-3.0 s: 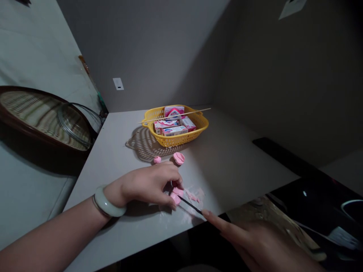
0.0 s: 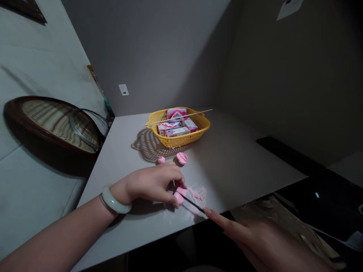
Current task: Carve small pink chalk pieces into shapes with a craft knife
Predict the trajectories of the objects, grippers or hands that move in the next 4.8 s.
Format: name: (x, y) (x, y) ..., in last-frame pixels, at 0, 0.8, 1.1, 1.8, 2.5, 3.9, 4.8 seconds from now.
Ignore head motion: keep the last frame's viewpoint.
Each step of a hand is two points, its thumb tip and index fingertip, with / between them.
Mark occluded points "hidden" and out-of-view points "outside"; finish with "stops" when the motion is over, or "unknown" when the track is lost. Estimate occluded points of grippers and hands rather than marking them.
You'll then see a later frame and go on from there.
yellow craft knife: (206, 214) (195, 206) (200, 208) (202, 210) (192, 203) (191, 202) (191, 200)
right hand: (232, 238)/(197, 208) (222, 236)/(191, 201) (228, 236)/(195, 203) (226, 237)/(195, 206) (222, 230)/(189, 198) (218, 225)/(188, 197) (219, 226)/(188, 197)

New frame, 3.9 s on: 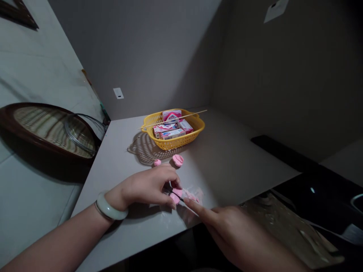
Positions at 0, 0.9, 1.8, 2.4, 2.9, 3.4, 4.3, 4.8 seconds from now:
yellow craft knife: (189, 205) (189, 203) (191, 204) (201, 210) (202, 212) (204, 212) (187, 204) (188, 211)
left hand: (177, 208)/(180, 192) (175, 207)/(180, 191) (175, 206)/(180, 192) (175, 206)/(179, 192) (177, 207)/(181, 194) (177, 206)/(180, 194) (178, 201)/(182, 183) (174, 205)/(174, 203)
right hand: (217, 227)/(186, 200) (218, 228)/(186, 199) (219, 227)/(188, 201) (223, 231)/(192, 205) (226, 233)/(193, 208) (230, 231)/(196, 206) (208, 222)/(180, 195) (210, 228)/(182, 200)

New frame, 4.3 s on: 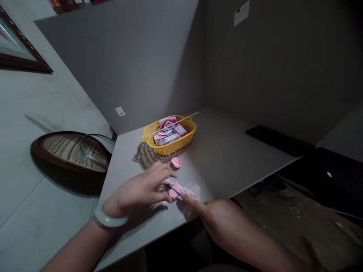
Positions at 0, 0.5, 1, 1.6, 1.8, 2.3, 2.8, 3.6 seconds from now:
yellow craft knife: (186, 200) (192, 211) (196, 217) (202, 225) (193, 215) (205, 233) (202, 236) (213, 241)
pink chalk piece: (174, 192) (176, 196) (176, 197) (179, 198) (176, 197) (171, 205) (169, 217) (204, 255)
left hand: (175, 198)/(178, 182) (174, 202)/(174, 200) (174, 202)/(172, 202) (176, 203)/(178, 206) (175, 201)/(177, 204) (171, 214)/(169, 212) (171, 226)/(167, 199) outside/(197, 232)

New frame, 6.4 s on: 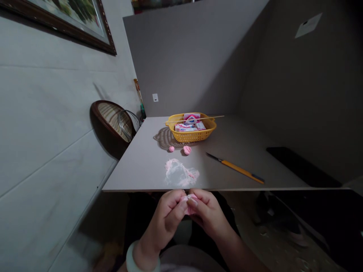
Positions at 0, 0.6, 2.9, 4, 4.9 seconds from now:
yellow craft knife: (236, 168) (236, 168) (232, 166) hidden (213, 187)
pink chalk piece: (188, 204) (190, 206) (175, 176) (179, 171) (180, 179)
left hand: (188, 199)/(185, 214) (187, 202)/(189, 216) (173, 170)/(173, 181) (179, 176)/(178, 180) (174, 187)/(182, 175)
right hand: (187, 196)/(196, 210) (188, 199)/(197, 213) (237, 169)/(235, 169) unknown

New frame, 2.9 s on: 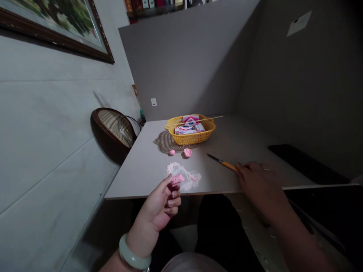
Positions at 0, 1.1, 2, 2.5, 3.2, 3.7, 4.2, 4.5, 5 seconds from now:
yellow craft knife: (234, 168) hidden (215, 191) (211, 196) stops
pink chalk piece: (177, 181) (180, 175) (182, 183) (182, 183) (181, 181) (180, 181) (178, 179) (172, 175) (177, 177)
left hand: (175, 174)/(175, 186) (180, 180)/(180, 185) (177, 192)/(183, 179) (181, 187)/(178, 185) (179, 186)/(177, 182) (180, 186)/(177, 181) (175, 180)/(174, 182) (172, 178)/(171, 171) (175, 179)/(179, 172)

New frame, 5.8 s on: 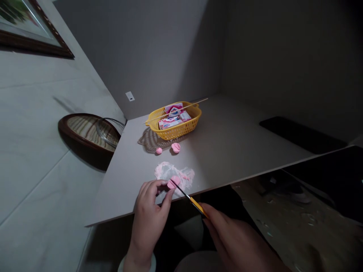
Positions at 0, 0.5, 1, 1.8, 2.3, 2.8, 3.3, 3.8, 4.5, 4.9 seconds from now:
yellow craft knife: (197, 206) (196, 204) (194, 201) (188, 207) (190, 202) (204, 210) (203, 205) (198, 200) (189, 198) (188, 198)
pink chalk piece: (174, 183) (173, 182) (173, 180) (171, 182) (172, 180) (167, 180) (162, 181) (171, 177) (175, 181) (172, 181)
left hand: (172, 187)/(168, 185) (171, 188)/(167, 185) (171, 186)/(171, 185) (167, 191)/(168, 193) (169, 187)/(167, 183) (164, 180)/(161, 175) (155, 170)/(158, 167) (156, 179)/(154, 175) (173, 188)/(173, 185) (171, 186)/(172, 186)
right hand: (209, 223)/(195, 214) (208, 222)/(193, 210) (218, 229)/(195, 202) (208, 236)/(189, 203) (203, 222)/(185, 204) (198, 211)/(184, 212) (201, 201)/(187, 207) (200, 213)/(186, 207) (217, 231)/(189, 193) (216, 229)/(187, 195)

